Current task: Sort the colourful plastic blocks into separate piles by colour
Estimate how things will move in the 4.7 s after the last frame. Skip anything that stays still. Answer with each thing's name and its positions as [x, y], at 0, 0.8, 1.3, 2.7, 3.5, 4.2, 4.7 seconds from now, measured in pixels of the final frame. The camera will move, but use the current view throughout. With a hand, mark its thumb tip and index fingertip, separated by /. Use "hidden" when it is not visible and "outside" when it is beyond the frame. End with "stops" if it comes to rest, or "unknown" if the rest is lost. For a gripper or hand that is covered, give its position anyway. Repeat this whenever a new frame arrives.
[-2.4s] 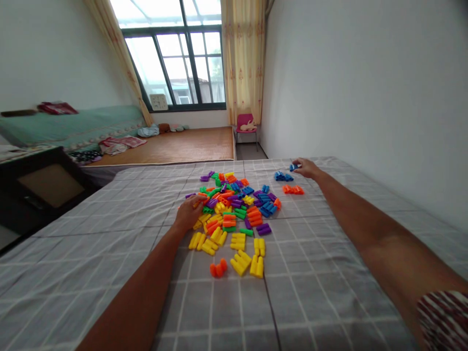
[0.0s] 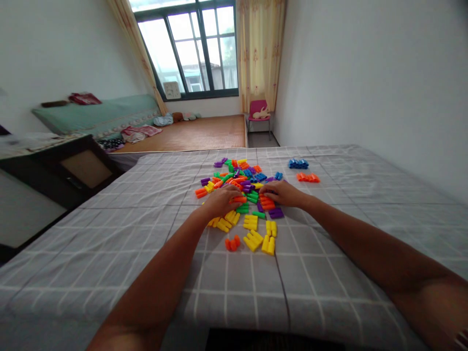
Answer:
left hand: [243, 205]/[246, 200] [229, 189]/[230, 181] [216, 190]/[224, 187] [202, 188]/[209, 185] [236, 197]/[242, 192] [225, 198]/[226, 198] [219, 185]/[221, 188]
right hand: [266, 195]/[260, 196] [256, 204]/[244, 200] [247, 212]/[246, 213] [218, 203]/[211, 200] [253, 199]/[247, 193] [248, 175]/[249, 176] [267, 167]/[266, 167]

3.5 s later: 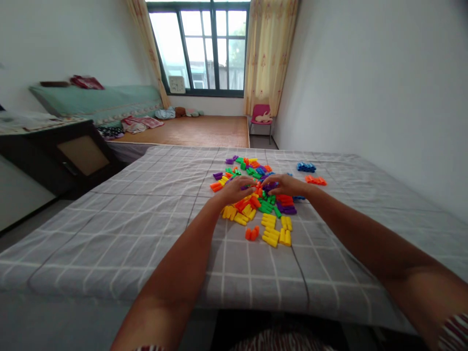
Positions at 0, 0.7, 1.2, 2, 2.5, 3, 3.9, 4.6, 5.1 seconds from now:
small blue block: hidden hidden hidden [341, 163] [333, 179] [323, 166] stops
purple block: hidden hidden hidden hidden hidden hidden hidden [278, 178] [341, 182]
left hand: [254, 191]/[258, 187] [240, 192]/[240, 192] [235, 179]/[236, 182] [226, 175]/[224, 178] [227, 177]/[225, 179] stops
right hand: [269, 194]/[262, 188] [264, 172]/[263, 173] [282, 166]/[279, 166] [336, 167]/[338, 162] [331, 183]/[330, 178] [320, 171]/[317, 167] [283, 182]/[280, 180] [280, 188]/[274, 175] [342, 188]/[335, 178]

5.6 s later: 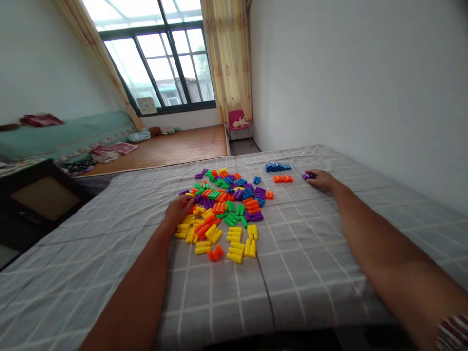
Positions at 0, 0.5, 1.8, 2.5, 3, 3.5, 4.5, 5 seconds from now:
green block: hidden hidden hidden hidden hidden [239, 211] [250, 179] [297, 198]
right hand: [307, 181]/[304, 173] [272, 175]/[271, 172] [250, 196]/[247, 195] [253, 197]/[253, 193] [252, 200]/[253, 198] [246, 203]/[243, 203] [249, 180]/[253, 181] [293, 193]/[299, 195]

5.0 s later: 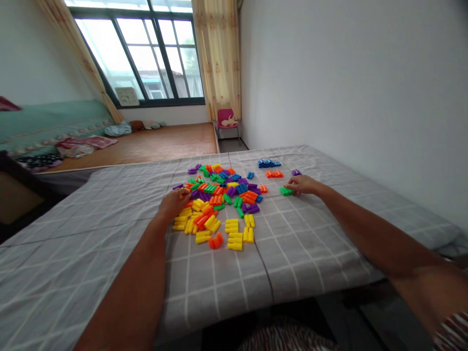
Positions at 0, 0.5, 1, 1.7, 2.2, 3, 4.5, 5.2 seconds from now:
green block: [287, 191] [281, 189] [286, 187] [310, 187] stops
yellow three-tube block: [232, 226] [232, 226] [232, 226] [232, 226] [232, 226] [232, 226] [233, 228] [279, 190]
left hand: [190, 195]/[190, 196] [191, 192]/[191, 198] [191, 194]/[192, 196] [191, 194]/[191, 196] [191, 195]/[191, 197] [190, 192]/[191, 194] [194, 195]/[199, 194] [180, 200]/[183, 197]
right hand: [284, 187]/[288, 189] [281, 195]/[276, 188] [288, 192]/[283, 185] [312, 192]/[304, 185] [294, 173]/[298, 170] [278, 170]/[277, 165] [236, 227]/[225, 225] [277, 188]/[277, 186]

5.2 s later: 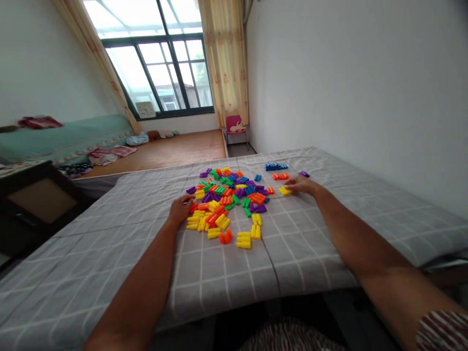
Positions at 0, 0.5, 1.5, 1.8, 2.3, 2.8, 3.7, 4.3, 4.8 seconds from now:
yellow two-tube block: hidden hidden [212, 208] [221, 210] [260, 175] [282, 188] [280, 189] stops
right hand: [283, 188]/[284, 186] [283, 196]/[279, 189] [220, 207]/[205, 210] [228, 209]/[220, 208] [262, 181]/[261, 177] [280, 190]/[283, 188] [272, 191]/[269, 185] [241, 194]/[236, 188] [230, 182]/[229, 180]

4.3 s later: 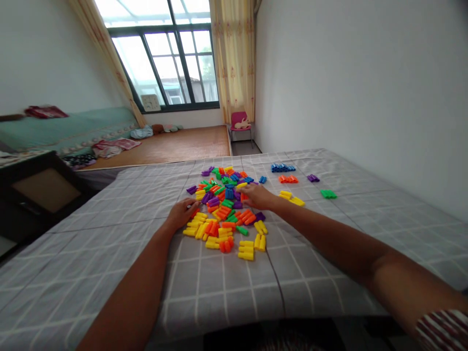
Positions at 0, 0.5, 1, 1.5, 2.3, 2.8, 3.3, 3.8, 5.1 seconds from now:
small yellow block: hidden hidden hidden [198, 209] [295, 189] [295, 189] [296, 190] [290, 190] [287, 189]
right hand: [244, 196]/[239, 189] [233, 183]/[232, 179] [205, 215]/[199, 211] [203, 217]/[191, 210] [293, 189]/[284, 184] [283, 190]/[282, 186] [297, 195]/[290, 188] [286, 196]/[282, 188] [285, 195]/[282, 186]

